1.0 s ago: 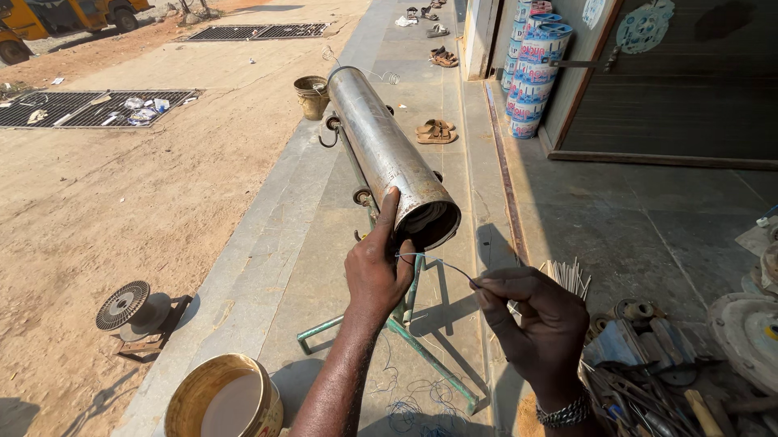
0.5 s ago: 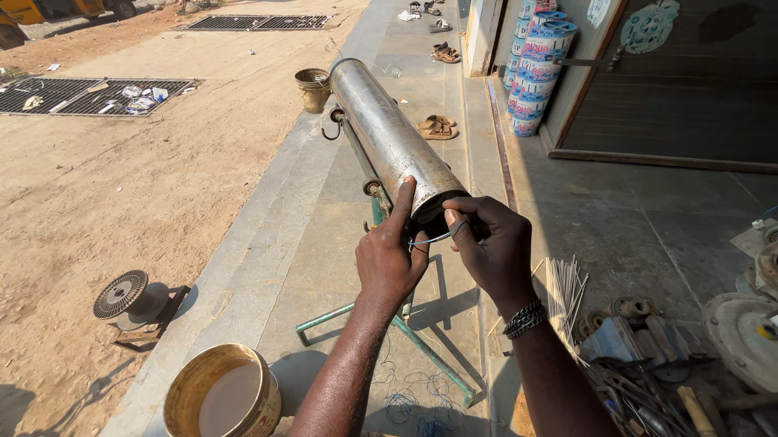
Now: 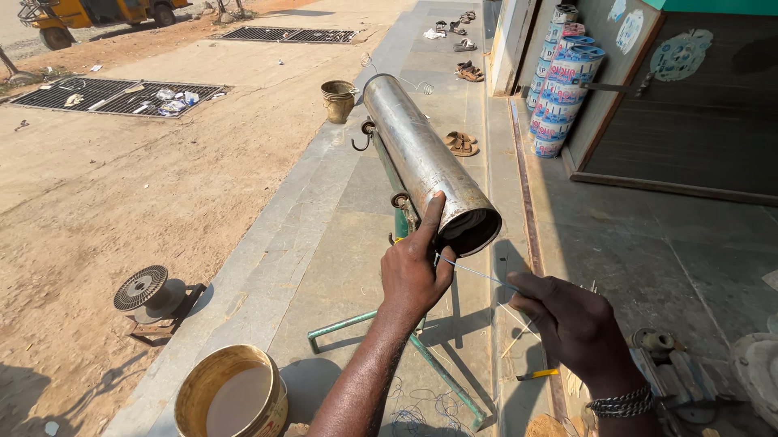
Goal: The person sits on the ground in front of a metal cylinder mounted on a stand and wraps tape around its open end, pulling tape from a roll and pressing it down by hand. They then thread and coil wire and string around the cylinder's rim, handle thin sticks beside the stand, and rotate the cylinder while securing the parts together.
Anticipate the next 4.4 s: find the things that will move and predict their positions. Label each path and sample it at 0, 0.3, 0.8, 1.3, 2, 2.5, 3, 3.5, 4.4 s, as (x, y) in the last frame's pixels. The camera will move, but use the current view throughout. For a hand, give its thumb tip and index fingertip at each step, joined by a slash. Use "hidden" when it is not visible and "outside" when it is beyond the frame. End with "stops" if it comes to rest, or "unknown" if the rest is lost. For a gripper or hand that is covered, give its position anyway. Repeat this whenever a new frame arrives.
thin blue wire: (477, 273) (478, 267) (455, 210) (461, 221) (450, 223) (452, 222) (443, 223) (432, 227) (430, 253)
left hand: (447, 249)/(437, 188) (445, 249)/(434, 189) (451, 238)/(437, 185) (452, 233)/(451, 177) (450, 235)/(447, 175) (454, 236)/(450, 177) (446, 238)/(444, 177) (434, 240)/(434, 178) (397, 236)/(397, 180)
right hand: (514, 303)/(513, 276) (524, 283)/(523, 270) (479, 235)/(478, 223) (466, 239)/(456, 230) (460, 237)/(453, 237) (469, 237)/(461, 237) (464, 243)/(455, 235) (458, 244)/(463, 233) (440, 265)/(441, 262)

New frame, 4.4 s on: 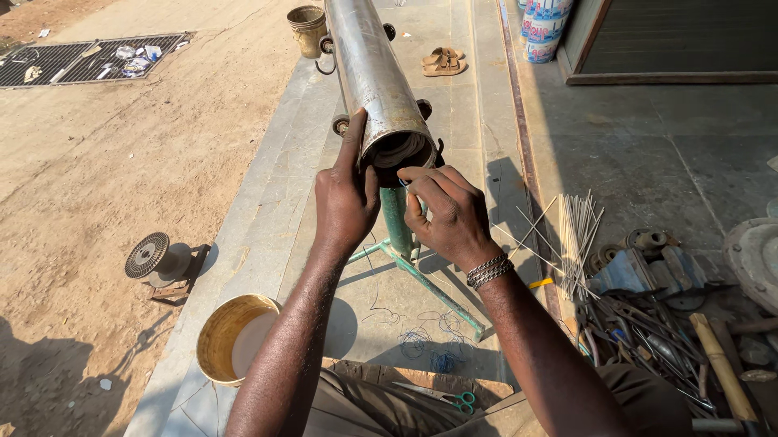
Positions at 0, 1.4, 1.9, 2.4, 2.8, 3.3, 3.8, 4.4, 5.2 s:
thin blue wire: (402, 182) hidden hidden hidden hidden (348, 174) hidden hidden hidden
left hand: (367, 170)/(356, 108) (370, 178)/(370, 147) (392, 172)/(363, 167) (358, 176)/(336, 157) (321, 170)/(303, 159) (348, 185)/(340, 176) (397, 181)/(385, 166) (361, 159)/(349, 158) (373, 165)/(361, 158)
right hand: (414, 193)/(414, 190) (424, 208)/(418, 188) (417, 207)/(413, 183) (390, 205)/(383, 176) (356, 211)/(345, 178) (374, 204)/(370, 187) (392, 177)/(377, 170) (361, 158)/(344, 145) (385, 160)/(360, 148)

